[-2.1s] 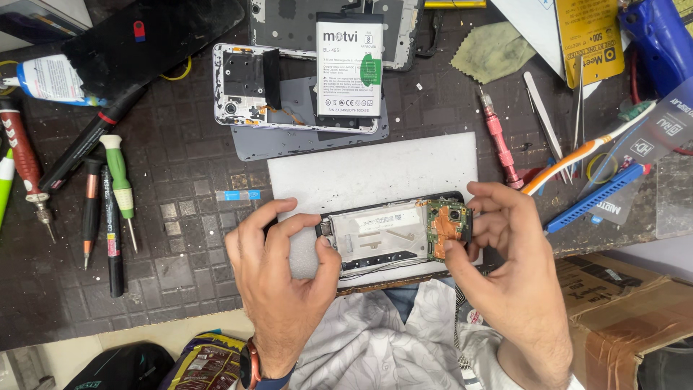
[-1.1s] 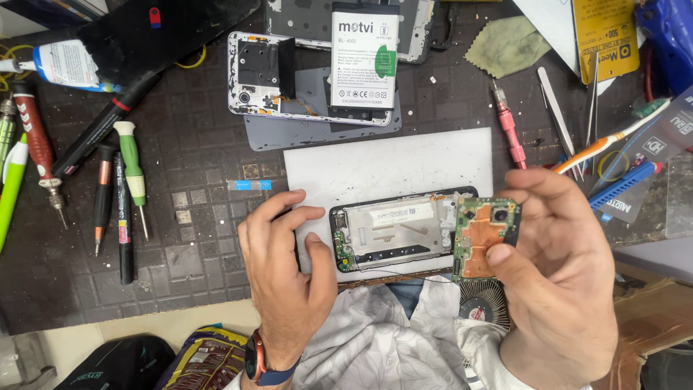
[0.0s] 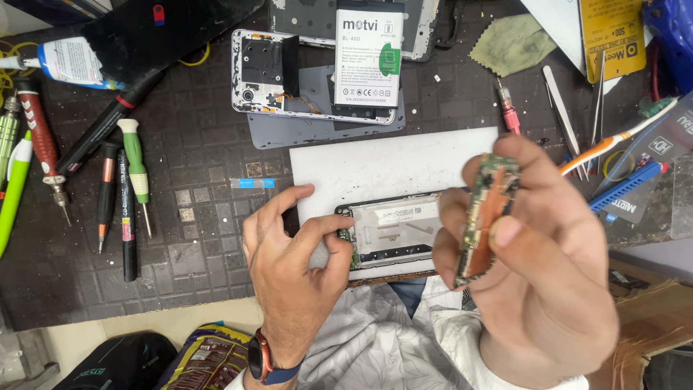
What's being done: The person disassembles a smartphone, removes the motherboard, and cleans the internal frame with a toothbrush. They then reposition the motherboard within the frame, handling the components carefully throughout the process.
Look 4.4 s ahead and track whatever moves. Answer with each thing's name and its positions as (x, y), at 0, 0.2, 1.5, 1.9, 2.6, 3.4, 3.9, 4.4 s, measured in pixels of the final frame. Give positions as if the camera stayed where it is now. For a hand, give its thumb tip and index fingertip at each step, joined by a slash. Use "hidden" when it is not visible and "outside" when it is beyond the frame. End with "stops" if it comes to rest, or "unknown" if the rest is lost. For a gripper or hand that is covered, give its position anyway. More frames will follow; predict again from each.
black smartphone frame with silver interior: (407, 231) (408, 230) (414, 232) (414, 231) (415, 231) (423, 227) (416, 232) (417, 236)
green motherboard with copper foil: (487, 220) (509, 214) (460, 132) (448, 142) (441, 150) stops
left hand: (331, 238)/(345, 224) (332, 238)/(344, 224) (326, 236)/(325, 210) (326, 235)/(325, 212) (327, 236)/(326, 210) (339, 229)/(345, 208) (352, 230)/(345, 201) (371, 236)/(347, 202)
right hand: (505, 222)/(489, 143) (536, 227)/(522, 153) (468, 136)/(485, 92) (455, 149)/(462, 105) (472, 151)/(477, 94) (468, 269)/(513, 180) (464, 274)/(488, 194) (466, 275)/(497, 205)

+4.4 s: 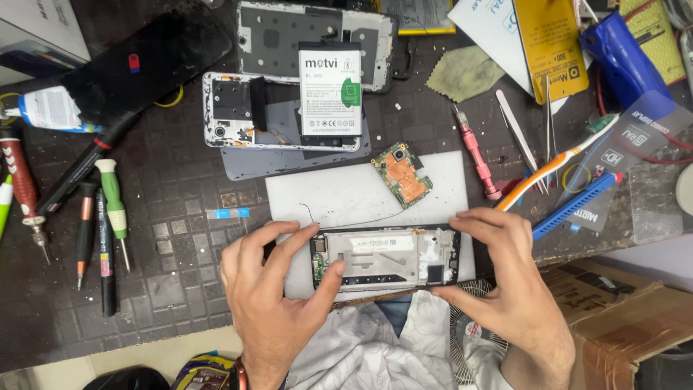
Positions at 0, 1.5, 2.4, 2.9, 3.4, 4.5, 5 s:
black smartphone frame with silver interior: (384, 258) (360, 278) (359, 279) (358, 276) (359, 276) (355, 262) (318, 288)
green motherboard with copper foil: (401, 175) (409, 177) (379, 58) (333, 89) (327, 96) stops
left hand: (339, 262)/(313, 230) (361, 305)/(318, 237) (364, 305)/(317, 236) (366, 304)/(317, 235) (365, 304)/(317, 235) (366, 293)/(292, 235) (338, 309)/(247, 260)
right hand: (437, 293)/(459, 223) (404, 211)/(441, 168) (410, 98)/(415, 85) (355, 99)/(361, 88) (382, 116)/(388, 84) (454, 237)/(470, 216) (454, 238)/(471, 221)

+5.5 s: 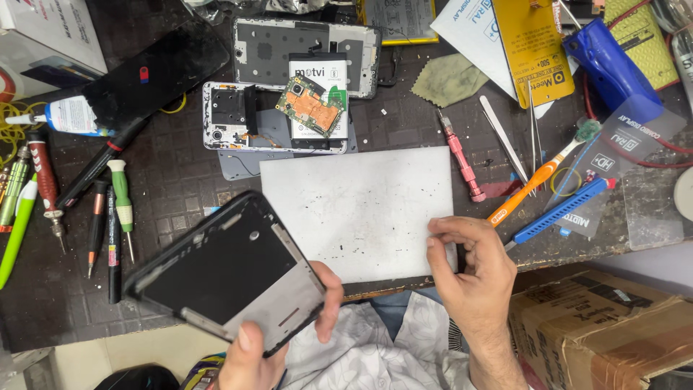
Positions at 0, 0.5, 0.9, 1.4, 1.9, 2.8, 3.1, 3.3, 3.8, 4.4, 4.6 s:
black smartphone frame with silver interior: (227, 273) (313, 259) (295, 299) (323, 252) (330, 234) (337, 231) (338, 236) (342, 238) (335, 250) (342, 251) (342, 251)
orange and white toothbrush: (542, 173) (542, 173) (542, 173) (542, 173) (542, 173) (542, 173) (542, 173) (542, 173) (542, 173) (530, 177) (521, 164)
left hand: (242, 325)/(326, 274) (255, 274)/(369, 288) (297, 362)/(337, 304) (328, 298)/(325, 235) (315, 261)/(358, 212) (295, 231)/(361, 209) (290, 224)/(363, 215) (295, 234)/(364, 220) (293, 240)/(374, 226) stops
right hand: (433, 240)/(446, 225) (434, 240)/(446, 227) (433, 242)/(445, 228) (433, 241)/(444, 228) (433, 241)/(444, 229) (415, 182)/(428, 160) (391, 135)/(388, 111) (398, 180)/(400, 148) (529, 221)/(563, 210) (508, 196)/(536, 199) (498, 192)/(518, 196)

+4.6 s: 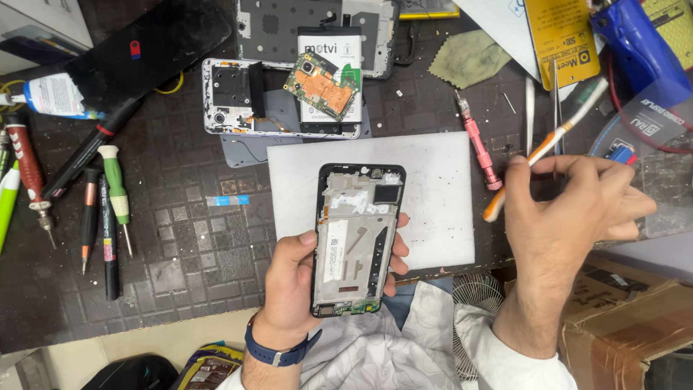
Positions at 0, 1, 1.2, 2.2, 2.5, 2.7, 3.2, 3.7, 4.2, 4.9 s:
black smartphone frame with silver interior: (357, 239) (361, 238) (366, 239) (356, 236) (356, 240) (370, 257) (349, 242) (328, 249) (383, 294) (405, 301)
orange and white toothbrush: (545, 147) (455, 245) (448, 258) (486, 237) (497, 223) (507, 220) (518, 169) (488, 140) stops
left hand: (310, 227)/(393, 218) (319, 225)/(392, 224) (326, 228)/(400, 231) (309, 224)/(384, 216) (307, 221)/(393, 218) (328, 222)/(395, 228) (336, 253)/(357, 232) (351, 255)/(344, 238) (313, 237)/(368, 201) (354, 236)/(369, 216)
right hand: (519, 176)/(540, 181) (491, 262)/(480, 240) (486, 268)/(477, 248) (514, 253)/(502, 235) (522, 249)/(522, 227) (523, 250)/(519, 227) (515, 223)/(539, 193) (444, 267)/(457, 228) (406, 338)/(426, 352) (414, 327)/(443, 328)

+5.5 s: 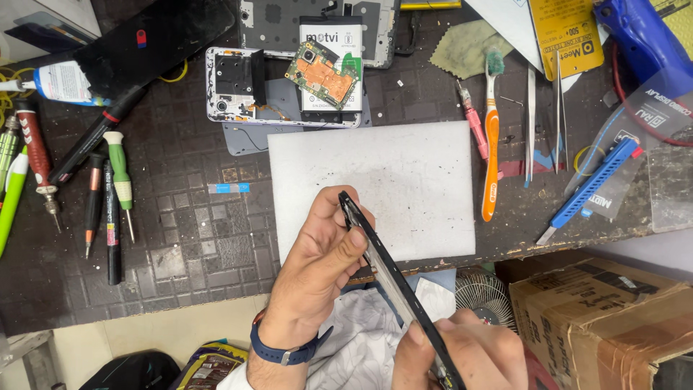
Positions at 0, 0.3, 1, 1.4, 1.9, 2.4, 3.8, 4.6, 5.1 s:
black smartphone frame with silver interior: (398, 290) (396, 290) (399, 288) (400, 289) (402, 286) (410, 288) (435, 284) (392, 257) (405, 255)
left hand: (363, 232)/(360, 195) (362, 230)/(361, 196) (359, 229)/(361, 195) (355, 226)/(362, 198) (357, 226)/(367, 206) (355, 226)/(367, 206) (342, 226)/(385, 195) (349, 165)/(374, 171) (351, 167)/(379, 173)
right hand: (422, 313)/(438, 332) (418, 314)/(434, 332) (417, 315)/(428, 326) (415, 315)/(426, 319) (415, 314)/(433, 318) (411, 334)/(476, 309) (438, 335)/(491, 359) (400, 316)/(435, 311) (415, 308)/(437, 266)

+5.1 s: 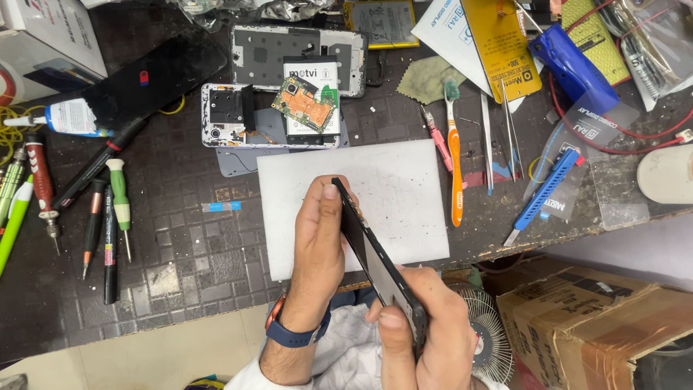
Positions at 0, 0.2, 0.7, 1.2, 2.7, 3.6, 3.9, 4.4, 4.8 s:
black smartphone frame with silver interior: (378, 263) (378, 265) (375, 264) (382, 257) (329, 226) stops
green motherboard with copper foil: (303, 104) (303, 104) (303, 104) (303, 104) (299, 100) (317, 65) (382, 18) (446, 122) (313, 192)
left hand: (328, 190)/(354, 195) (328, 189)/(351, 194) (359, 237)/(352, 186) (363, 233)/(351, 177) (259, 189)/(345, 163) (264, 189)/(346, 166) stops
right hand: (386, 306)/(405, 269) (388, 298)/(408, 268) (384, 296)/(405, 269) (395, 299)/(413, 274) (312, 137)/(332, 92) (339, 72)/(355, 54) (416, 42)/(425, 38) (478, 151)/(448, 96) (336, 193)/(333, 161)

